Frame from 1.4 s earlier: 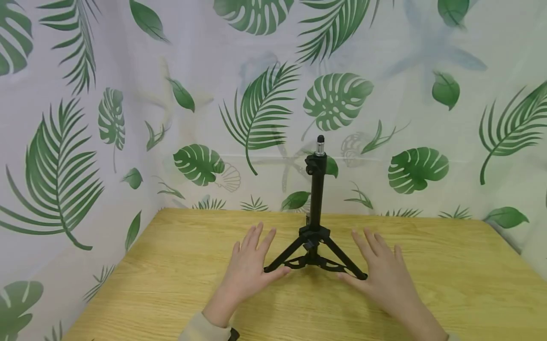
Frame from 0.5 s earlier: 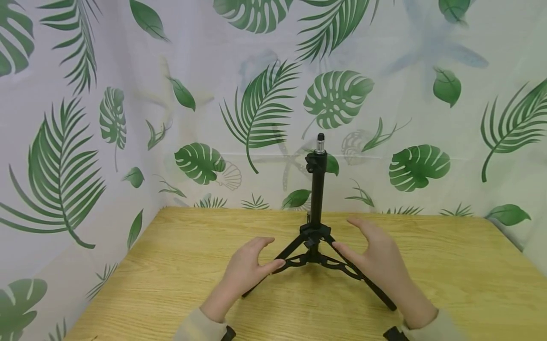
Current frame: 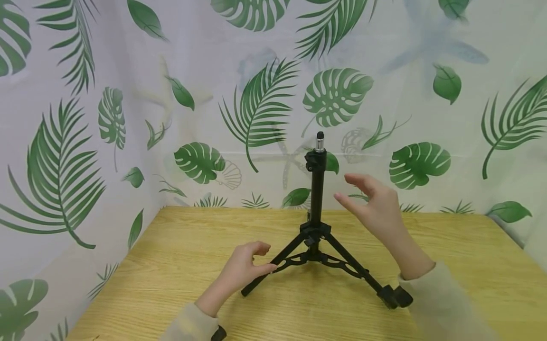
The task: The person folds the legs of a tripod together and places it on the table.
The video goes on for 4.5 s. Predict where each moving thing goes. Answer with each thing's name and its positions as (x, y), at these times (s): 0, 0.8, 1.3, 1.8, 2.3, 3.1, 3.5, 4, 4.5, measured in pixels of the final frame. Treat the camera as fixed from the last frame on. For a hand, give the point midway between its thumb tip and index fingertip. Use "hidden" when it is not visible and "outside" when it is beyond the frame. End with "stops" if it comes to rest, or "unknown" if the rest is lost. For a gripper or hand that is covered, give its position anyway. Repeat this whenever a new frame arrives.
left hand: (283, 249) (279, 262) (281, 263) (282, 263) (283, 263) (288, 260) (290, 256) (296, 251) (302, 246)
right hand: (343, 185) (323, 144) (323, 150) (321, 159) (319, 165) (319, 170) stops

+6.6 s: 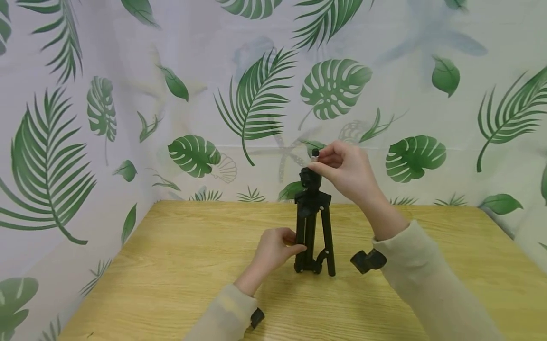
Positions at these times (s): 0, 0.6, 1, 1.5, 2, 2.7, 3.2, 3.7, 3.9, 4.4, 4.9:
right hand: (319, 163) (329, 183) (331, 209) (330, 232) (330, 242) (329, 242) (326, 240) (323, 238) (323, 238) (323, 237) (330, 229)

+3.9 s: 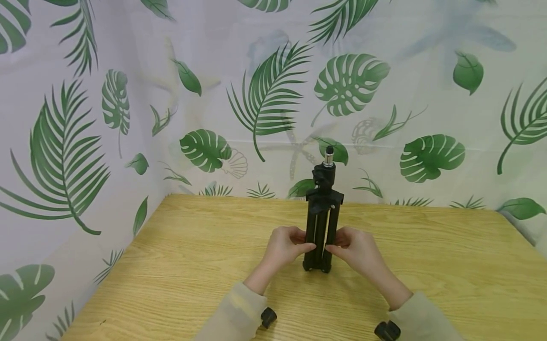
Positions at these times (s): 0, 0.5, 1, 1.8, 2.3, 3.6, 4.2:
left hand: (318, 236) (318, 236) (316, 234) (315, 230) (314, 229) (308, 230) (314, 232)
right hand: (334, 237) (334, 236) (341, 229) (337, 225) (335, 222) (336, 230) (337, 234)

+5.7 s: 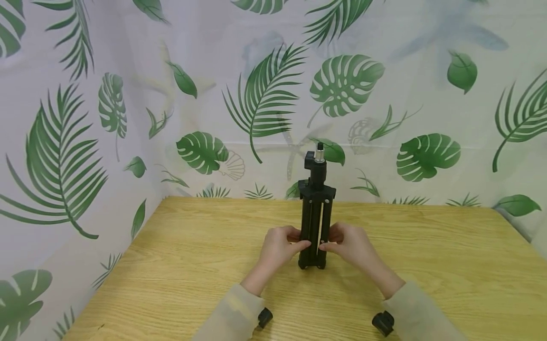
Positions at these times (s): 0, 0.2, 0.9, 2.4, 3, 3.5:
black folding tripod: (316, 211) (316, 211) (316, 211) (313, 216) (312, 229) (312, 244)
left hand: (313, 233) (313, 234) (313, 233) (315, 157) (263, 201) (260, 234)
right hand: (327, 235) (328, 244) (325, 249) (330, 251) (364, 239) (368, 240)

